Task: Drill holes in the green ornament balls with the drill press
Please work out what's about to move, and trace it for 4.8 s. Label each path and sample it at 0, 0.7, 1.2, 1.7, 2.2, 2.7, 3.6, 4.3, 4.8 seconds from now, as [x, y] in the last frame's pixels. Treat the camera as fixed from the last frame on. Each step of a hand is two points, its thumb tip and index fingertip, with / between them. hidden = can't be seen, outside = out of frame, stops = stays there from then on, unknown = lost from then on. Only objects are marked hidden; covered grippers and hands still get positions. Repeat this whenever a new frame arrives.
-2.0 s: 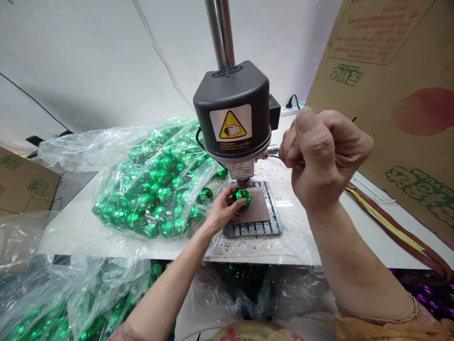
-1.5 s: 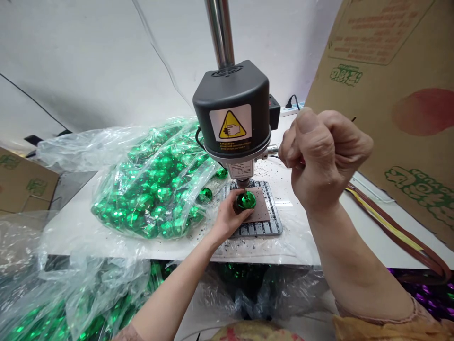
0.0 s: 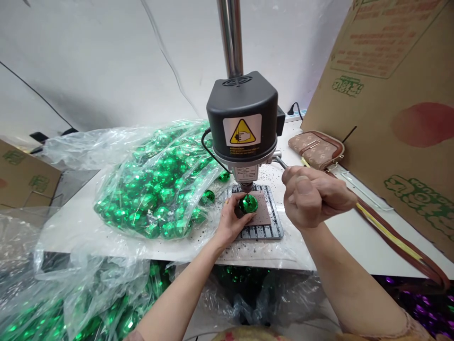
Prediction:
green ornament ball: [248, 205] [263, 273] hidden hidden hidden hidden hidden hidden hidden
green ornament ball: [208, 198] [208, 198] [208, 198] [206, 196] [227, 197] [241, 202] [250, 204] stops
left hand: [253, 212]/[247, 196] [263, 277]/[263, 261] [244, 257]/[256, 251] [209, 201]/[216, 197] [225, 194]/[223, 186] [243, 205]/[239, 192] [255, 210]/[247, 195] stops
right hand: [292, 181]/[304, 204] [300, 126]/[307, 170] [303, 130]/[306, 172] [303, 135]/[305, 175] [304, 139]/[303, 178] [304, 140]/[305, 178] [301, 112]/[304, 160] [303, 162]/[306, 193] [297, 175]/[307, 202]

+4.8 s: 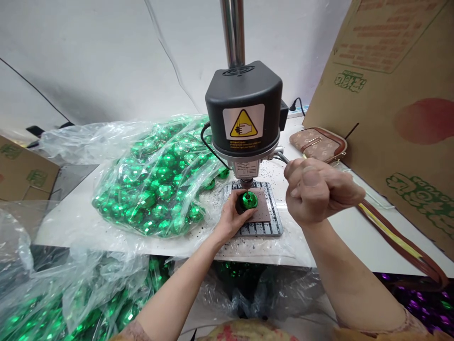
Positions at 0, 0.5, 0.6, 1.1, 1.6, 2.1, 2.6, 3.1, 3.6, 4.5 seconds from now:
green ornament ball: [248, 201] [248, 201] [248, 200] [254, 278] hidden hidden hidden hidden hidden hidden
green ornament ball: hidden hidden hidden hidden [207, 181] [232, 195] [239, 196] [249, 199] stops
left hand: [255, 208]/[247, 192] [255, 207]/[247, 192] [255, 206]/[246, 191] [255, 298]/[273, 295] [208, 190]/[216, 183] [229, 191]/[231, 183] [242, 199]/[237, 187] [255, 205]/[247, 190] stops
right hand: [300, 170]/[309, 199] [295, 171]/[310, 202] [303, 142]/[309, 185] [308, 107]/[313, 158] [309, 115]/[310, 164] [311, 121]/[308, 168] [310, 123]/[307, 169] [314, 121]/[304, 163] [308, 142]/[309, 184] [297, 176]/[305, 199]

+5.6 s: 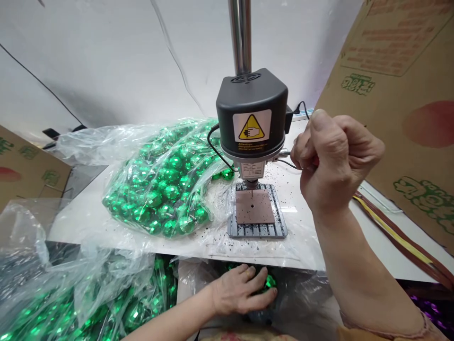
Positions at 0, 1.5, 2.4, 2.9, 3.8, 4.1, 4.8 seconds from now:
drill press feed lever: [288, 153] [294, 155] [292, 155] [291, 158] [289, 164] [290, 156] [289, 154]
green ornament ball: [227, 173] [249, 199] [254, 202] [255, 202] [254, 202] [253, 203] [252, 275]
left hand: [264, 300]/[275, 289] [251, 204]/[247, 191] [258, 210]/[252, 193] [259, 210]/[253, 193] [259, 210]/[250, 194] [258, 208]/[249, 193] [257, 288]/[272, 287]
right hand: [313, 115]/[313, 163] [316, 126]/[311, 169] [311, 140]/[309, 180] [309, 164]/[312, 194] [296, 181]/[313, 208] [311, 135]/[310, 176] [315, 122]/[314, 168]

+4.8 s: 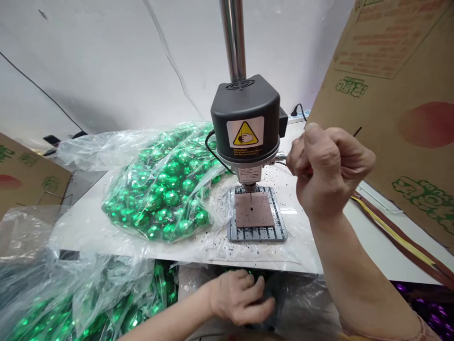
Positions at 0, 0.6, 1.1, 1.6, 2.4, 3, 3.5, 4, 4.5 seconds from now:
green ornament ball: hidden [223, 171] [237, 201] [244, 205] [248, 205] [252, 203] stops
left hand: [258, 292]/[273, 291] [220, 184]/[227, 177] [236, 201]/[236, 191] [247, 213]/[247, 196] [254, 210]/[248, 196] [257, 210]/[250, 196] stops
right hand: [307, 127]/[308, 171] [308, 135]/[306, 175] [308, 138]/[306, 177] [308, 140]/[304, 178] [301, 103]/[307, 153] [302, 104]/[308, 153] [307, 152]/[312, 191] [298, 169]/[312, 199] [292, 179]/[311, 208]

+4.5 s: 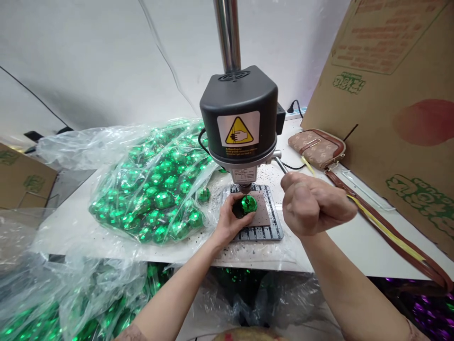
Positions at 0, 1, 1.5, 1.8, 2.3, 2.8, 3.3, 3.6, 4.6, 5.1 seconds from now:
drill press feed lever: [282, 167] [279, 159] [278, 156] [279, 155] [281, 158] [283, 158] [284, 158] [285, 157] [282, 162] [282, 164]
green ornament ball: hidden hidden hidden hidden [223, 193] [239, 204] [242, 204] [246, 205] stops
left hand: [252, 212]/[244, 197] [252, 310]/[266, 309] unknown
right hand: [288, 183]/[307, 212] [301, 111]/[309, 163] [304, 121]/[304, 170] [303, 124]/[303, 171] [306, 128]/[305, 174] [308, 132]/[307, 175] [308, 132]/[307, 175] [306, 131]/[305, 175] [301, 166]/[305, 200] [294, 179]/[309, 206]

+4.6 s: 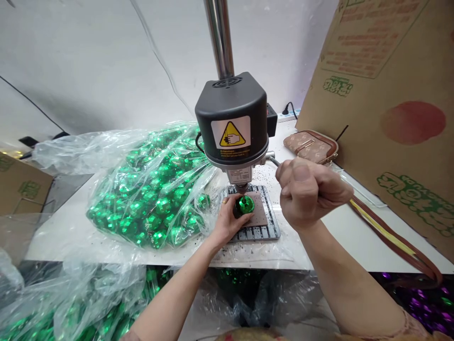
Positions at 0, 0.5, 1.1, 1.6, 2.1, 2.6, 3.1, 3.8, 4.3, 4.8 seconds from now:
green ornament ball: [245, 206] [245, 206] [245, 206] [255, 282] hidden hidden hidden hidden hidden hidden
green ornament ball: hidden hidden hidden hidden hidden hidden [219, 192] [238, 201] [244, 204] [245, 206]
left hand: [250, 212]/[244, 196] [250, 212]/[244, 196] [250, 211]/[243, 196] [247, 298]/[268, 287] [221, 203]/[228, 204] [213, 185]/[214, 179] [220, 192]/[219, 181] [240, 203]/[236, 192] [249, 210]/[242, 194] [249, 210]/[243, 195]
right hand: [291, 165]/[298, 198] [286, 177]/[302, 204] [289, 142]/[295, 183] [293, 120]/[299, 165] [295, 129]/[297, 172] [294, 137]/[294, 176] [296, 140]/[292, 177] [295, 139]/[294, 179] [293, 132]/[294, 174] [292, 140]/[292, 182]

